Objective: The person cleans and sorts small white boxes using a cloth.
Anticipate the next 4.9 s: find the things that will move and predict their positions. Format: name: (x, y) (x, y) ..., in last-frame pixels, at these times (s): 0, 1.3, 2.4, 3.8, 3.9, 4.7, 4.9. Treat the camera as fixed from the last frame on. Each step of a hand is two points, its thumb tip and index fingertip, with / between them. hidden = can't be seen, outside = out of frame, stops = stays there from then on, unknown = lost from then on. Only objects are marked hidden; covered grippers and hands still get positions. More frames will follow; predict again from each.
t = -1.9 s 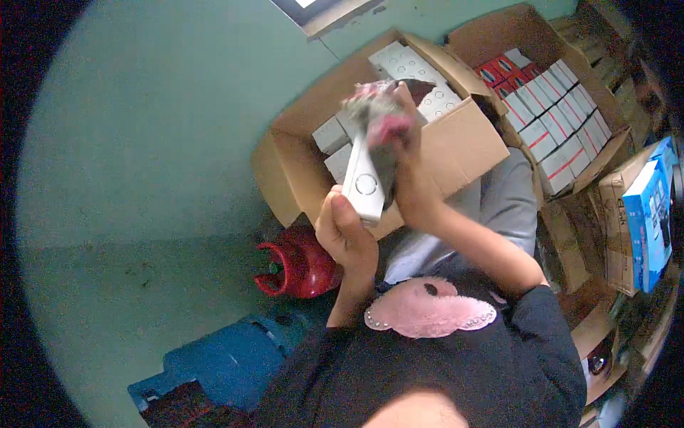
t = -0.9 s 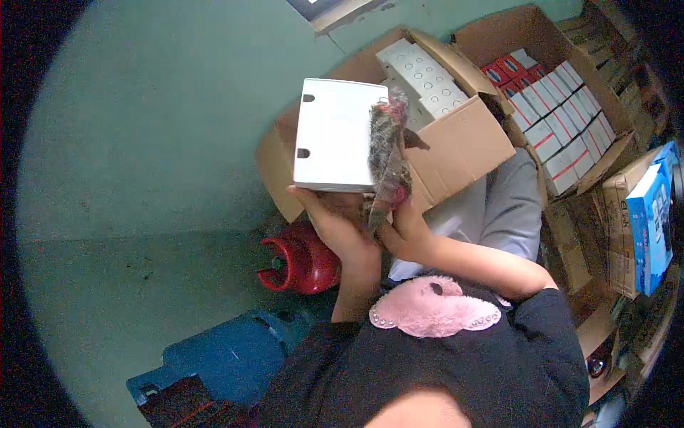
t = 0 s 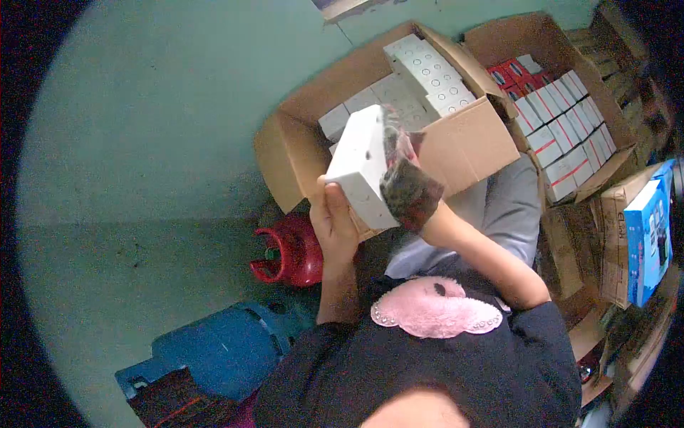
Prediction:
gray and red plaid cloth: (404, 177) (418, 110) (420, 116) (417, 112) (417, 113) (418, 115) (423, 123)
small white junction box: (361, 166) (321, 119) (315, 115) (324, 121) (324, 121) (324, 121) hidden
small white junction box: hidden (332, 142) (332, 142) (338, 153) (337, 148) (310, 131) (304, 116)
left hand: (333, 185)/(347, 185) (306, 139)/(304, 116) (307, 125)/(309, 100) (332, 151)/(323, 148) (342, 141)/(332, 136) (306, 131)/(284, 136) (288, 126)/(277, 142)
right hand: (392, 202)/(385, 163) (405, 110)/(391, 92) (405, 116)/(392, 95) (401, 113)/(393, 95) (400, 114)/(396, 94) (402, 117)/(392, 100) (413, 121)/(407, 103)

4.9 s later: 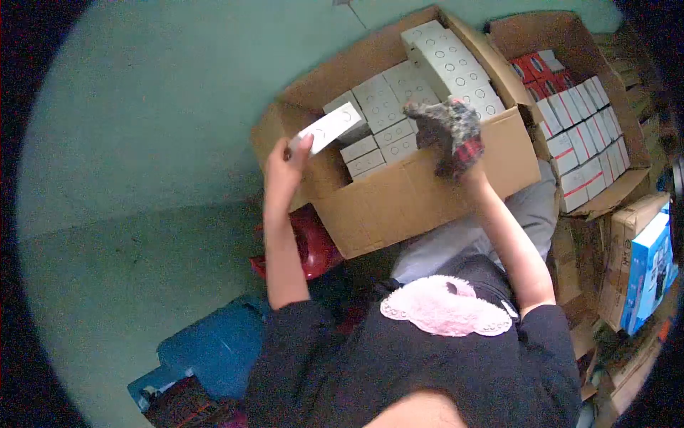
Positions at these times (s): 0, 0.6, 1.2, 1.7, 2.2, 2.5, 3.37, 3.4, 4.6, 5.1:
gray and red plaid cloth: (449, 134) (421, 183) (429, 186) (465, 169) (446, 171) (454, 173) (440, 182) (439, 181) (470, 173) (463, 175)
small white junction box: (326, 128) (415, 165) (407, 176) (440, 211) (428, 207) (422, 201) (444, 184) (443, 184) (432, 208) (455, 223)
left hand: (309, 136)/(295, 146) (383, 167)/(401, 152) (345, 187)/(365, 154) (383, 207)/(406, 195) (356, 202)/(378, 178) (357, 179)/(372, 161) (388, 187)/(395, 150) (390, 189)/(396, 151) (351, 209)/(387, 169) (418, 201)/(444, 186)
right hand: (438, 130)/(434, 111) (397, 210)/(432, 155) (409, 209)/(444, 159) (442, 179)/(449, 145) (439, 183)/(453, 145) (446, 177)/(449, 143) (423, 205)/(446, 153) (423, 204)/(445, 153) (451, 179)/(451, 160) (435, 169)/(438, 145)

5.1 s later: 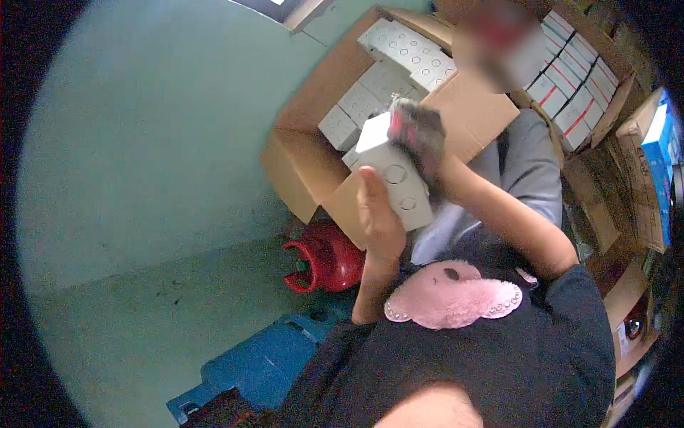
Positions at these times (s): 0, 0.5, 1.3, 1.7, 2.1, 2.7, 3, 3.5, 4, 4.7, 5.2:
gray and red plaid cloth: (417, 134) (396, 172) (417, 119) (439, 116) (412, 105) (394, 102) (391, 91) (398, 94) (392, 98) (381, 112) (378, 116)
small white junction box: (392, 174) (365, 151) (405, 169) (379, 153) (311, 127) (314, 133) (313, 138) (325, 145) (334, 147) stops
left hand: (353, 170)/(391, 149) (337, 157)/(374, 139) (449, 230)/(440, 225) (406, 224)/(372, 174) (300, 156)/(280, 129) (304, 149)/(290, 131) (300, 154)/(289, 136) (314, 157)/(309, 140) (327, 156)/(315, 154) (341, 149)/(324, 134) (334, 129)/(321, 125)
right hand: (380, 137)/(379, 113) (382, 186)/(367, 172) (400, 121)/(381, 126) (416, 100)/(400, 112) (413, 106)/(399, 101) (401, 97)/(399, 80) (400, 93)/(392, 79) (405, 96)/(396, 83) (400, 96)/(391, 86) (394, 109)/(386, 97) (390, 116)/(381, 105)

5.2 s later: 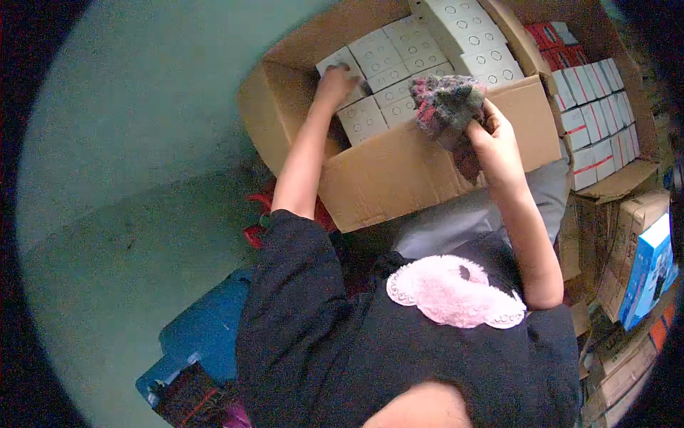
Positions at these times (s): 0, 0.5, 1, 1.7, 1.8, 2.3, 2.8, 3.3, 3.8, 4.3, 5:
gray and red plaid cloth: (449, 109) (441, 111) (469, 116) (443, 64) (446, 67) (454, 67) (426, 132) (389, 149) (364, 156) (387, 152) (382, 110)
small white junction box: (360, 111) (360, 111) (360, 111) (353, 115) (354, 115) (319, 125) (370, 181) (390, 167) (401, 151) (392, 145) (384, 165)
left hand: (360, 79)/(345, 69) (351, 100)/(343, 103) (350, 120)/(341, 103) (356, 117)/(342, 107) (355, 118)/(338, 108) (319, 106)/(321, 100) (347, 167)/(377, 143) (368, 168)/(384, 147) (360, 172)/(378, 147) (362, 165)/(384, 142) (356, 171)/(379, 142)
right hand: (463, 117)/(454, 98) (453, 118)/(444, 97) (481, 101)/(478, 75) (451, 53)/(440, 43) (455, 60)/(444, 49) (456, 54)/(450, 46) (430, 140)/(440, 110) (407, 177)/(403, 154) (377, 189)/(369, 168) (407, 181)/(399, 161) (380, 125)/(379, 97)

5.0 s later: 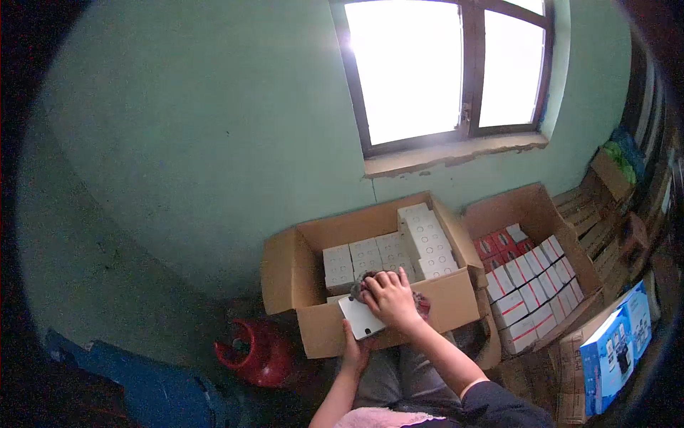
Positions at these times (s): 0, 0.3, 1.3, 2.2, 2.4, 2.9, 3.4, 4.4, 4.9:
gray and red plaid cloth: (370, 287) (377, 290) (390, 294) (378, 314) (390, 309) (385, 295) (376, 291) (345, 315) (344, 319)
small white junction box: (366, 314) (367, 317) (365, 311) (365, 300) (362, 303) (361, 311) (367, 320) (387, 309) (393, 307)
right hand: (367, 295)/(370, 280) (369, 303)/(373, 287) (399, 316)/(406, 298) (361, 354)/(376, 328) (371, 330)/(389, 311) (401, 285)/(387, 286) (375, 311)/(379, 288) (350, 345)/(340, 325) (348, 328)/(339, 302)

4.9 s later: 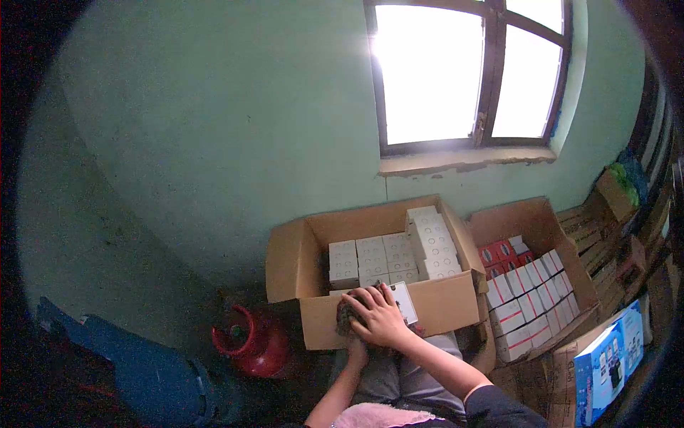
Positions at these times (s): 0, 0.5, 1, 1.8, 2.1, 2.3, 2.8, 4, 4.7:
gray and red plaid cloth: (351, 311) (367, 302) (379, 308) (354, 320) (365, 301) (389, 292) (402, 308) (392, 302) (396, 297)
small white junction box: (395, 305) (377, 320) (370, 306) (392, 299) (372, 324) (370, 318) (362, 284) (340, 274) (340, 282)
left hand: (347, 324)/(354, 314) (352, 320)/(364, 313) (354, 322)/(361, 311) (358, 326)/(360, 317) (349, 319)/(363, 312) (346, 320)/(356, 314) (349, 293)/(335, 275) (329, 283)/(336, 263) (327, 295)/(326, 285)
right hand: (354, 321)/(348, 294) (379, 296)/(382, 286) (389, 335)/(386, 306) (374, 333)/(360, 300) (383, 302)/(384, 277) (404, 294)/(411, 274) (413, 304)/(417, 288) (403, 312)/(406, 290) (398, 309)/(414, 292)

